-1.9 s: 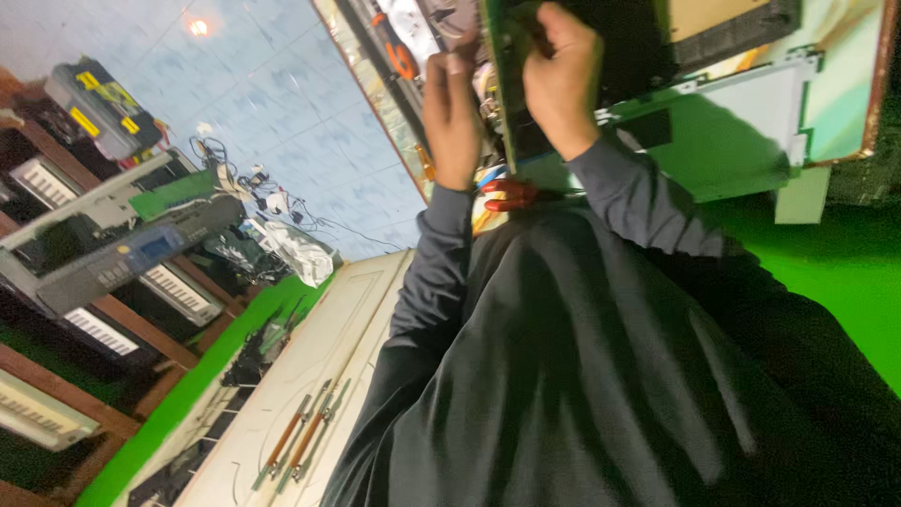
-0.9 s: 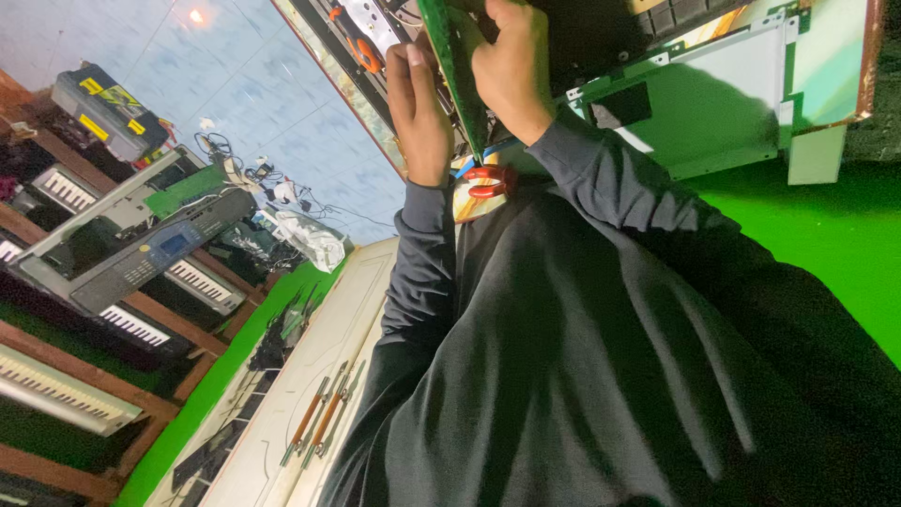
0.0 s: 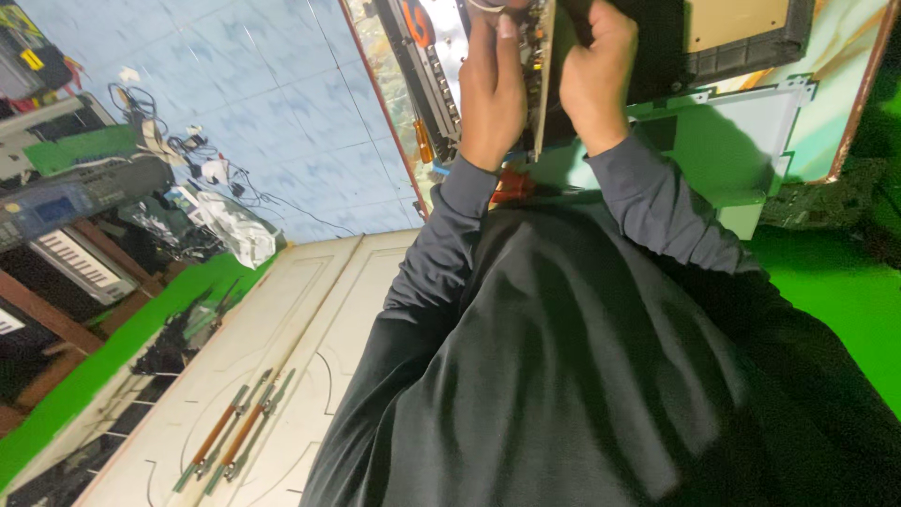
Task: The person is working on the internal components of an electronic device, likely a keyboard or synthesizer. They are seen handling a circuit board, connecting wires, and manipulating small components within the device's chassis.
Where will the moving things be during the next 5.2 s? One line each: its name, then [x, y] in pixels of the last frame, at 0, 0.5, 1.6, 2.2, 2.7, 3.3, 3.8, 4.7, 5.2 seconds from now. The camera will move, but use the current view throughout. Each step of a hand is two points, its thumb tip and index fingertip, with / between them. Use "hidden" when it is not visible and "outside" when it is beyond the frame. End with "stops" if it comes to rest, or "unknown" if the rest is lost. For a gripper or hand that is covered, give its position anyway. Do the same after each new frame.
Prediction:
green and tan circuit board: [542, 63] [543, 62] [546, 48] [550, 28] [553, 30] [550, 18] [558, 0] outside outside
left hand: [503, 27]/[509, 11] [500, 23]/[502, 3] [496, 35]/[510, 15] [494, 17]/outside [502, 7]/outside [495, 6]/[508, 5] outside [506, 9]/outside [508, 15]/[519, 9]

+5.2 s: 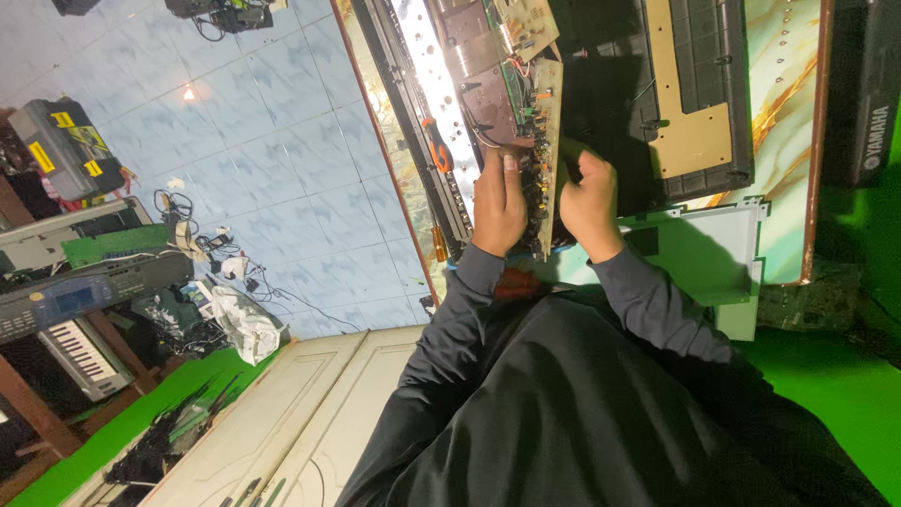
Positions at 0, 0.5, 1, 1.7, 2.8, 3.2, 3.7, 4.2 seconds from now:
green and tan circuit board: [545, 130] [545, 133] [541, 146] [543, 134] [551, 141] [544, 149] [537, 158] [532, 167]
left hand: [510, 156]/[518, 151] [503, 155]/[521, 146] [503, 158]/[518, 150] [513, 174]/[520, 151] [571, 170]/[538, 126] [545, 170]/[538, 137] [534, 171]/[530, 140] [519, 170]/[515, 133]
right hand: [550, 159]/[547, 145] [549, 160]/[546, 142] [543, 162]/[539, 146] [556, 182]/[557, 166] [570, 154]/[579, 144] [565, 150]/[568, 145] [564, 148]/[570, 138] [562, 144]/[570, 134]

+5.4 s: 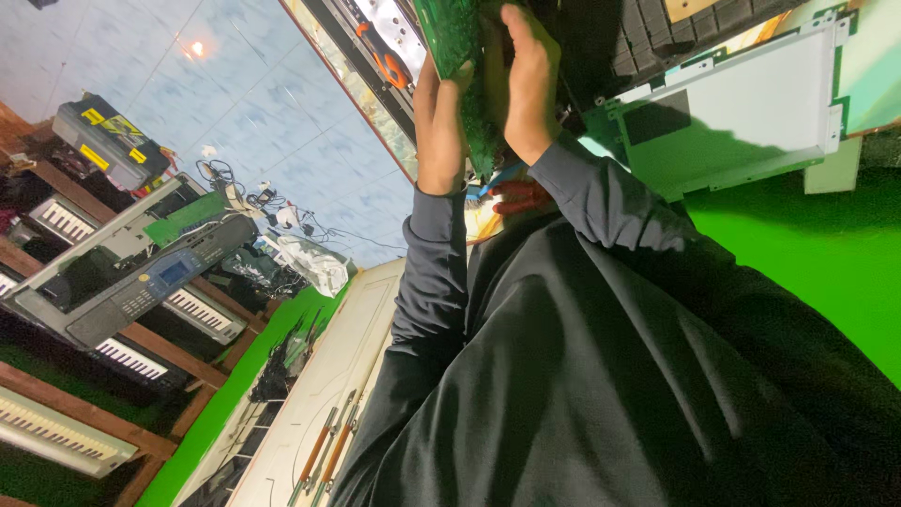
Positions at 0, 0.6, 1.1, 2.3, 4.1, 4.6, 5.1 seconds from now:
green and tan circuit board: [463, 68] [466, 54] [471, 51] [475, 46] [515, 112] [495, 106] [497, 97]
left hand: [458, 73]/[452, 27] [471, 57]/[458, 14] [472, 46]/[464, 7] [460, 39]/[460, 2] unknown
right hand: [509, 26]/[502, 10] [486, 45]/[485, 13] [483, 33]/[482, 3] [478, 45]/[475, 15] [527, 33]/[532, 45] [509, 38]/[503, 35] [510, 42]/[509, 49]

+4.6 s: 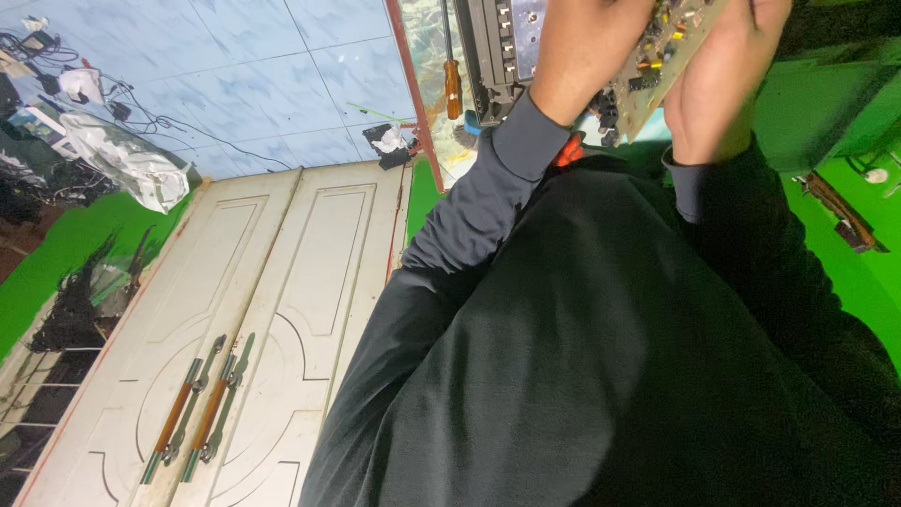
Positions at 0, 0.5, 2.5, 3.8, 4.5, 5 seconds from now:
green and tan circuit board: [664, 54] [673, 44] [615, 11] [632, 1] [635, 3] outside

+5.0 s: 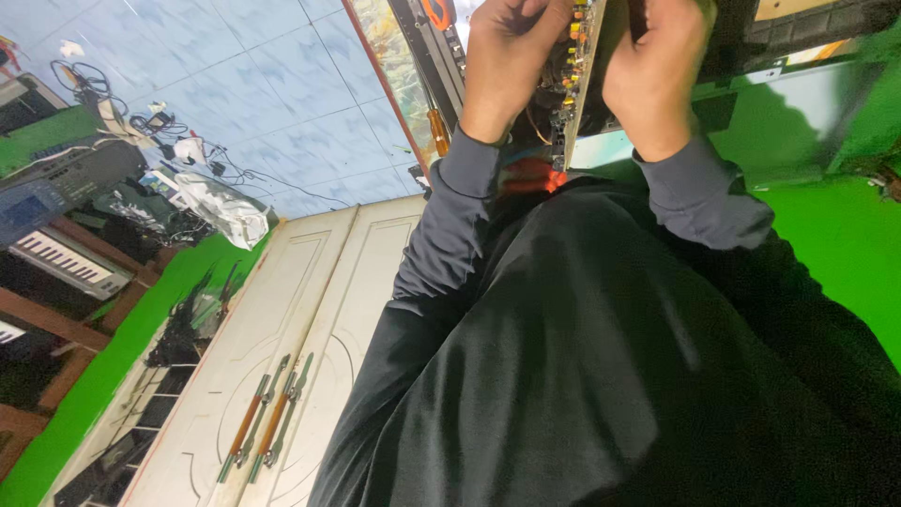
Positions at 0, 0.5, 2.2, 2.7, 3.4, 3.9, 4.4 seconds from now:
green and tan circuit board: [581, 68] [571, 67] [574, 62] [573, 62] [590, 60] [600, 62] [594, 56]
left hand: [563, 1]/[544, 24] [560, 0]/[559, 7] outside [563, 7]/outside [557, 27]/outside [548, 24]/outside [536, 23]/outside

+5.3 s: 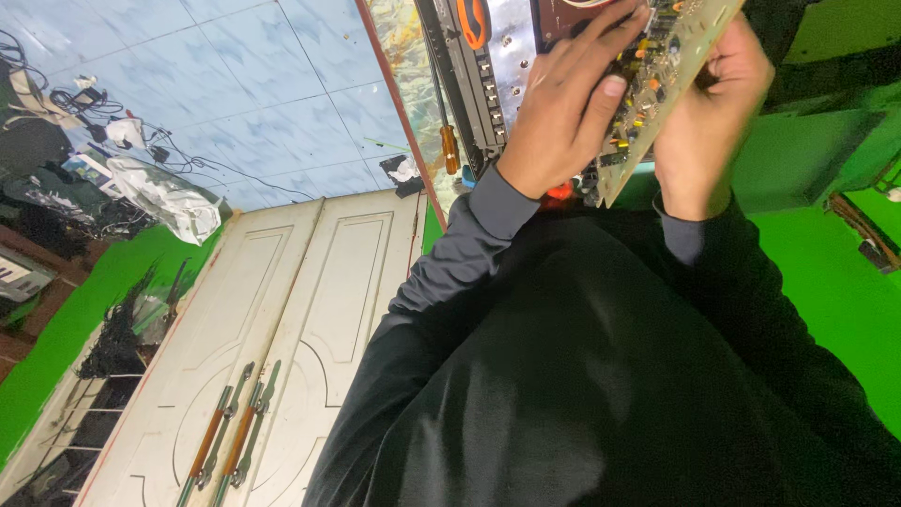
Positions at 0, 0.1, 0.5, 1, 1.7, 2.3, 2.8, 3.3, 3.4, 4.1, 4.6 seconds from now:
green and tan circuit board: [659, 82] [664, 78] [668, 80] [669, 81] [655, 94] [655, 94] [647, 96] [643, 93] [643, 92] [650, 76] [645, 71]
left hand: [618, 79]/[631, 25] [625, 85]/[631, 30] [635, 101]/[637, 31] [633, 102]/[630, 37] [617, 52]/[634, 13] [621, 45]/[632, 18] [610, 46]/[614, 17] [602, 40]/[608, 22] [606, 40]/[610, 25] [634, 36]/outside [619, 27]/[625, 7]
right hand: [657, 36]/[666, 15] [656, 32]/[664, 16] [651, 40]/[674, 21] [657, 47]/[679, 24] [664, 41]/[674, 38] [662, 48]/[674, 44] [668, 38]/[680, 47] [682, 46]/[689, 44] [681, 32]/[692, 40] [654, 43]/[669, 28] [648, 39]/[669, 33]

